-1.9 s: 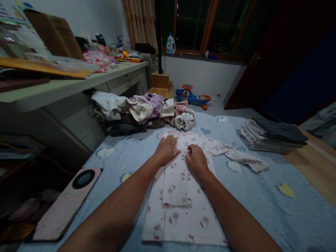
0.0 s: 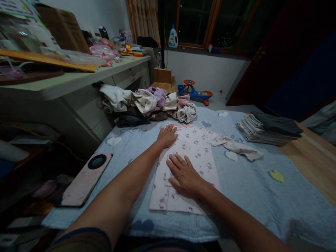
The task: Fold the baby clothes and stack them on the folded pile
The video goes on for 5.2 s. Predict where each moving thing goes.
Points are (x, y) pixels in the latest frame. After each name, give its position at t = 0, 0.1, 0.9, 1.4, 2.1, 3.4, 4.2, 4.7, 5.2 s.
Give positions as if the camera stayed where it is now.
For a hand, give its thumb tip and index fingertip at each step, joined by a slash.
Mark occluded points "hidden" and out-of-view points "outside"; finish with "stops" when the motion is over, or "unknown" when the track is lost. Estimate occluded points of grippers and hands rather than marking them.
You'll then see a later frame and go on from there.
left hand: (177, 135)/(176, 128) (177, 135)/(176, 128) (177, 139)/(175, 131) (175, 150)/(175, 141) (168, 173)/(169, 158) (180, 171)/(181, 156) (182, 171)/(185, 157) (190, 148)/(191, 134) (190, 141)/(192, 138)
right hand: (169, 180)/(166, 162) (169, 184)/(163, 169) (170, 198)/(164, 179) (176, 184)/(170, 177) (177, 154)/(176, 144) (221, 145)/(220, 140) (225, 141)/(222, 138) (213, 157)/(211, 154) (213, 165)/(213, 169)

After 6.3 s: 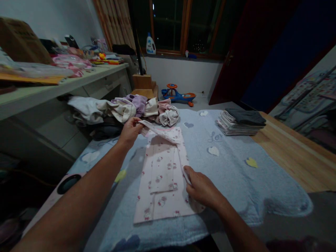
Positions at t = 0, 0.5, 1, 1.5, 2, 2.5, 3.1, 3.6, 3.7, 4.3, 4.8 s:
left hand: (146, 125)/(141, 123) (139, 132)/(134, 129) (133, 143)/(132, 140) (130, 142)/(133, 142) (130, 150)/(133, 142) (173, 163)/(179, 159) (182, 171)/(186, 166) (180, 179)/(187, 174) (171, 169)/(178, 165) (143, 147)/(146, 148) (140, 138)/(144, 136)
right hand: (190, 186)/(184, 172) (181, 187)/(175, 176) (180, 158)/(176, 157) (175, 142)/(174, 135) (174, 142)/(174, 136) (178, 141)/(175, 137) (178, 142)/(175, 137) (178, 143)/(176, 137) (179, 146)/(177, 138) (181, 183)/(179, 188) (182, 184)/(178, 186)

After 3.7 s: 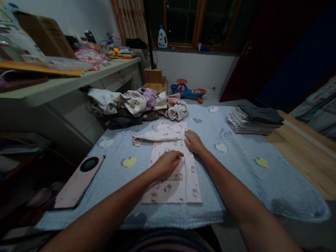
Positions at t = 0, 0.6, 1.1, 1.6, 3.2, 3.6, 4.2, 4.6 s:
left hand: (178, 161)/(184, 157) (152, 138)/(155, 139) (149, 129)/(153, 128) (153, 137)/(154, 134) (182, 148)/(185, 143) (182, 147)/(185, 142) (185, 156)/(188, 150) (184, 171)/(185, 163)
right hand: (186, 140)/(184, 133) (186, 175)/(184, 178) (187, 175)/(183, 176) (183, 177)/(179, 166) (198, 201)/(193, 197) (198, 201)/(192, 196) (199, 190)/(192, 186) (181, 139)/(177, 135)

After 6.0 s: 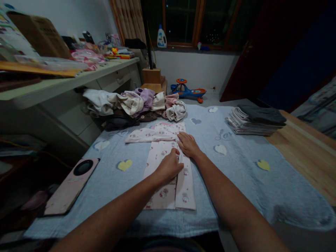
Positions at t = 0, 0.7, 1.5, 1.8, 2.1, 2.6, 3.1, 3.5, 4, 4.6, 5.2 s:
left hand: (179, 164)/(180, 155) (181, 168)/(182, 165) (165, 142)/(168, 138) (136, 133)/(130, 130) (138, 135)/(135, 130) (139, 132)/(140, 125) (138, 132)/(133, 127) (142, 132)/(140, 132) (144, 130)/(141, 130) (156, 141)/(155, 142) (168, 159)/(170, 157)
right hand: (178, 142)/(177, 135) (177, 141)/(178, 135) (178, 134)/(179, 127) (176, 136)/(176, 128) (174, 138)/(175, 129) (174, 139)/(175, 130) (176, 137)/(175, 129) (175, 138)/(173, 131) (172, 139)/(176, 128) (174, 134)/(177, 126) (178, 133)/(177, 126)

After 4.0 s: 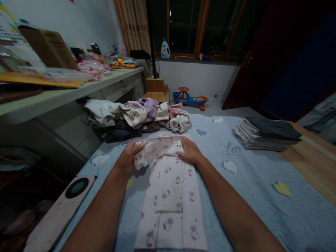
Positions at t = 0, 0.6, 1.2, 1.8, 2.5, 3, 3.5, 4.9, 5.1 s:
left hand: (148, 146)/(144, 145) (161, 160)/(159, 159) (174, 183)/(175, 178) (180, 191)/(178, 189) (181, 189)/(179, 189) (180, 182)/(180, 182) (167, 162)/(169, 155) (166, 155)/(168, 151) (165, 155)/(168, 151)
right hand: (176, 153)/(180, 140) (179, 147)/(181, 138) (182, 146)/(181, 138) (184, 144)/(181, 138) (188, 148)/(185, 149) (183, 165)/(181, 158) (180, 164)/(179, 155) (181, 171)/(177, 164) (185, 166)/(181, 160)

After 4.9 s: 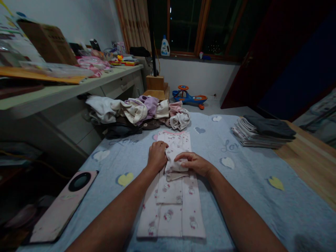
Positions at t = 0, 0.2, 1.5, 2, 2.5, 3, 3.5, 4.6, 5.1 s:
left hand: (166, 152)/(168, 148) (165, 152)/(168, 148) (169, 150)/(170, 148) (168, 152)/(170, 151) (168, 153)/(170, 151) (164, 152)/(169, 151) (178, 163)/(179, 152) (174, 150)/(172, 143) (176, 151)/(179, 145)
right hand: (181, 166)/(177, 160) (185, 161)/(181, 156) (191, 162)/(184, 156) (186, 177)/(179, 170) (182, 196)/(178, 190) (183, 210)/(176, 201) (181, 146)/(178, 140) (180, 149)/(180, 138) (183, 149)/(180, 139)

